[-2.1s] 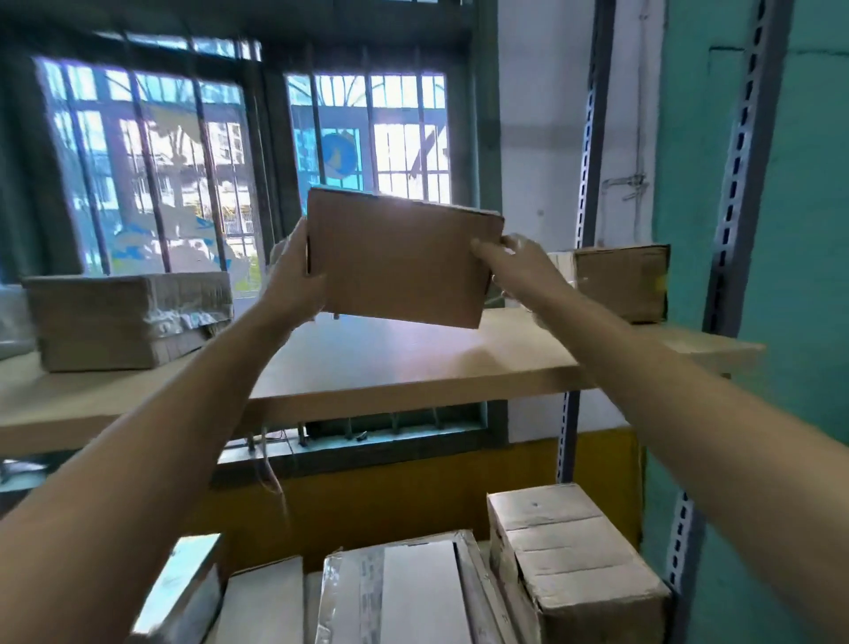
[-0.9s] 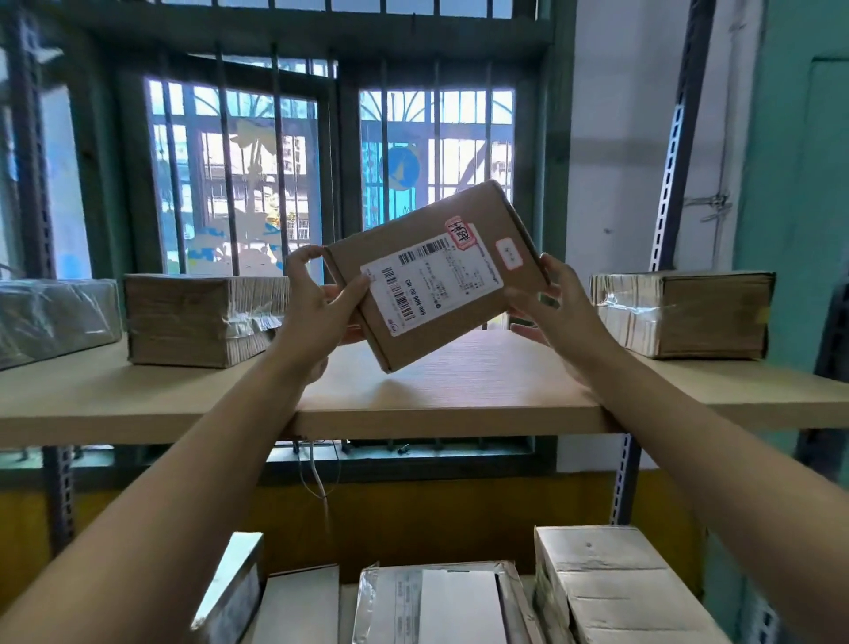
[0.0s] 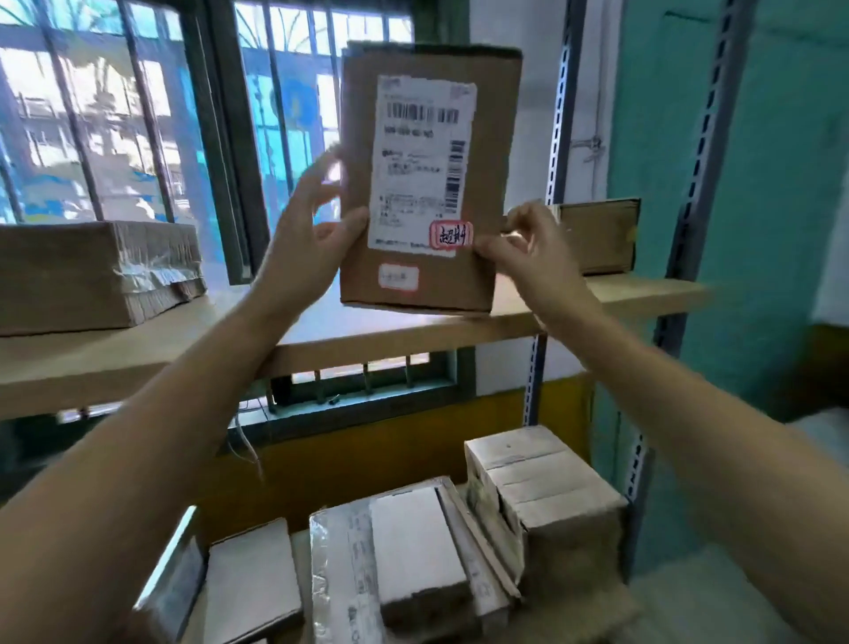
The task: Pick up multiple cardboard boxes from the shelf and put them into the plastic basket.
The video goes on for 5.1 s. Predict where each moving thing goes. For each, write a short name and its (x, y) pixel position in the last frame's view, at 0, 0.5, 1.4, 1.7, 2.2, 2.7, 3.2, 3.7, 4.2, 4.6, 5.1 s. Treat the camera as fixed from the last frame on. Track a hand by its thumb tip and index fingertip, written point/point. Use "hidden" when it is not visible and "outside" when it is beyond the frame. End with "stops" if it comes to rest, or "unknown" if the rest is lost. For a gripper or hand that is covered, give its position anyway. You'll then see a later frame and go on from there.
flat brown box with white label and two red stickers: (426, 179) (796, 602) outside outside outside outside stops
thick brown box with white label and red stamp: (597, 236) (597, 236) (597, 236) (597, 236) (597, 236) (597, 236) (597, 236) (597, 236) (597, 236) (597, 236) (559, 235)
left hand: (366, 204)/(337, 146) (723, 594)/(693, 529) outside outside outside outside (818, 604)/(789, 569) (544, 105)/(520, 98) (386, 202)/(369, 138) (520, 218)/(517, 174) (552, 193)/(539, 202)
right hand: (474, 231)/(499, 225) outside outside outside outside outside outside (614, 190)/(579, 142) (535, 212)/(525, 191) (608, 173)/(607, 167) (583, 205)/(586, 211)

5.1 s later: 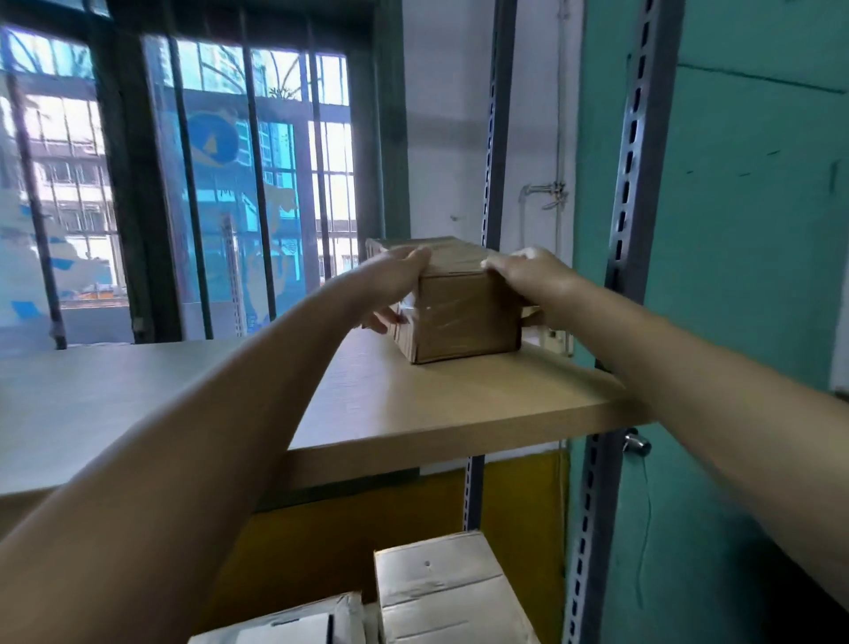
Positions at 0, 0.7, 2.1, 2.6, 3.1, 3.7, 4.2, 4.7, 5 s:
thick brown box with white label and red stamp: (451, 300) (304, 218) (259, 222) (273, 312) (294, 250) outside outside outside outside
left hand: (433, 247)/(431, 256) (243, 253)/(258, 223) (205, 191)/(234, 156) unknown
right hand: (483, 261)/(499, 268) (379, 265)/(358, 234) (363, 154)/(419, 125) (370, 254)/(420, 247) (368, 206)/(425, 209) unknown

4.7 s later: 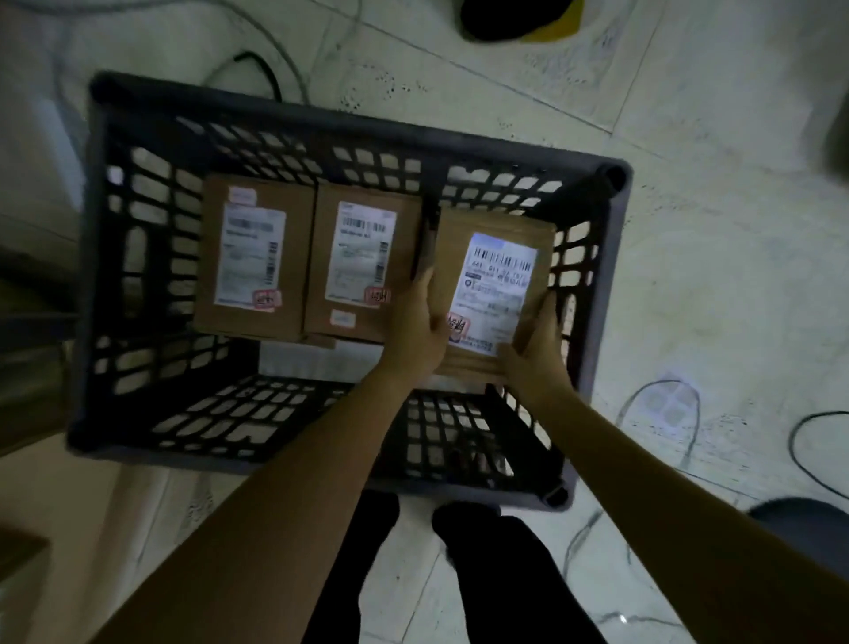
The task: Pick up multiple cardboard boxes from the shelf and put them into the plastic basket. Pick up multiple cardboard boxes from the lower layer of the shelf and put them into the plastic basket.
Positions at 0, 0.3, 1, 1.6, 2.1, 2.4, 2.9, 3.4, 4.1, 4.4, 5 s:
thick brown box with white label and red stamp: (488, 295) (469, 289) hidden hidden hidden hidden hidden hidden hidden hidden hidden
left hand: (445, 315)/(429, 261) (434, 337)/(438, 286) unknown
right hand: (500, 345)/(543, 286) (477, 312)/(482, 279) unknown

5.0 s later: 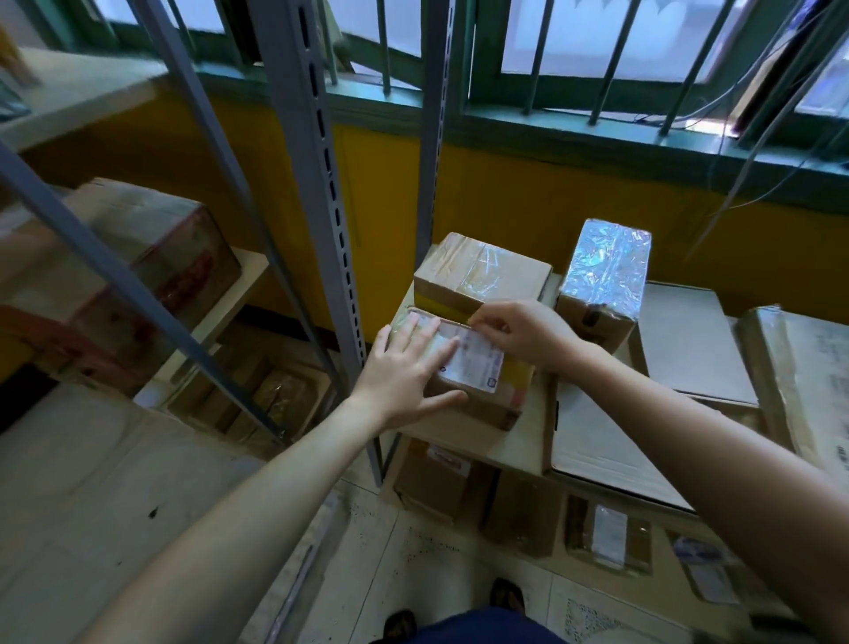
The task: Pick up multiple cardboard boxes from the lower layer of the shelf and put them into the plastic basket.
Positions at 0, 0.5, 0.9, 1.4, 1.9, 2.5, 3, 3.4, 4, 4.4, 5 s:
small taped brown box with white label: (480, 279) (483, 284) (473, 274) (503, 201) (477, 281) (466, 278) stops
box wrapped in shiny clear tape: (605, 280) (605, 280) (605, 280) (605, 280) (605, 280) (607, 294) (613, 266) (634, 257) (606, 270) (582, 297) (580, 302)
left hand: (462, 391)/(453, 338) (440, 305)/(428, 242) (440, 278)/(404, 234) (450, 161)/(431, 140) (462, 281)/(445, 255) (554, 280)/(567, 267) (589, 262)/(546, 230) (617, 245)/(591, 214) (598, 279)/(573, 230) (577, 300)/(571, 295) (617, 426)/(617, 406)
right hand: (476, 322)/(465, 311) (512, 317)/(511, 276) (497, 305)/(501, 264) (551, 209)/(599, 153) (506, 281)/(503, 270) (577, 283)/(621, 261) (662, 269)/(640, 249) (686, 253)/(649, 255) (662, 278)/(655, 277) (603, 317)/(604, 294) (605, 485)/(620, 415)

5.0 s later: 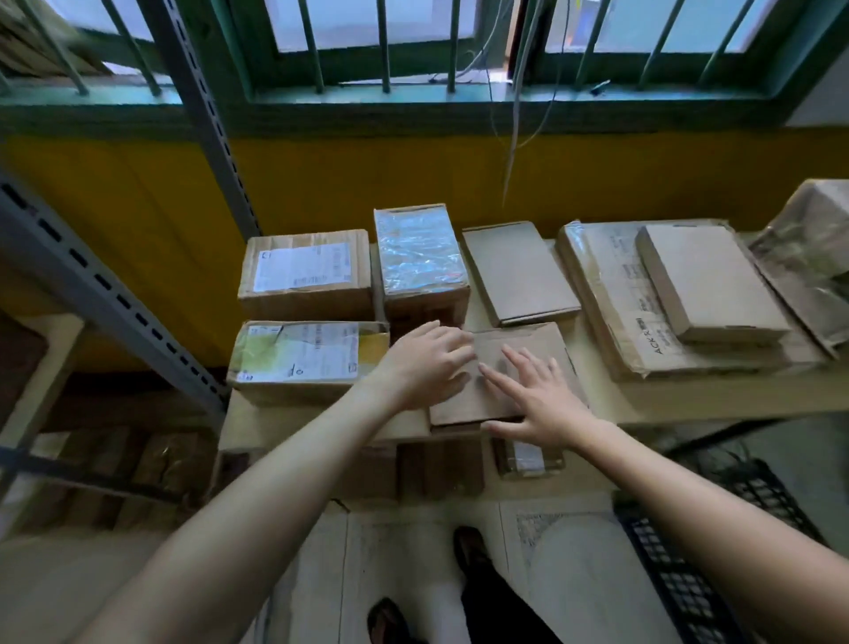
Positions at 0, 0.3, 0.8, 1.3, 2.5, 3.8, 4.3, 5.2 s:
wide flat mailer box with red stamp on label: (501, 373) (503, 379) (572, 371) (616, 409) outside outside outside hidden
left hand: (473, 370)/(472, 352) (444, 432)/(468, 376) (480, 416)/(406, 383) (575, 400)/(519, 346) (848, 617)/(820, 601) outside outside (584, 275)/(581, 247)
right hand: (482, 424)/(480, 358) (524, 430)/(494, 382) (628, 411)/(635, 345) (706, 409)/(686, 362) outside outside outside (576, 320)/(557, 320)

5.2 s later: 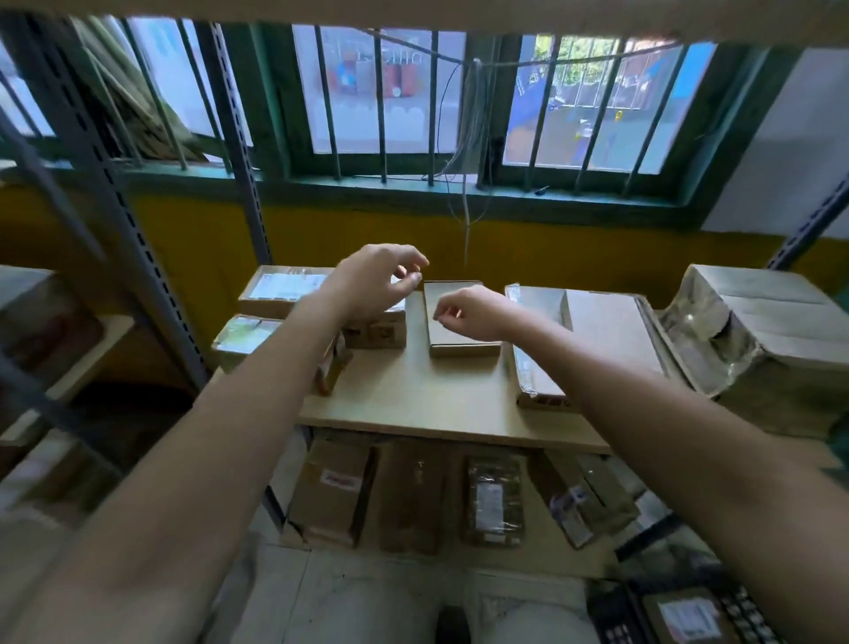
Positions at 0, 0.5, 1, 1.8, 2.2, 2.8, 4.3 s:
flat mailer box with red and blue stickers: (458, 323) (458, 323) (463, 323) (458, 312) (476, 302) (497, 309) outside
left hand: (421, 272)/(429, 260) (453, 305)/(456, 302) (448, 340)/(437, 321) (445, 323)/(434, 310) (449, 302)/(430, 283) (465, 296)/(457, 281) outside
right hand: (441, 317)/(436, 321) (467, 362)/(460, 334) (479, 349)/(482, 335) (484, 315)/(486, 300) (519, 316)/(514, 306) (539, 328)/(544, 307) outside

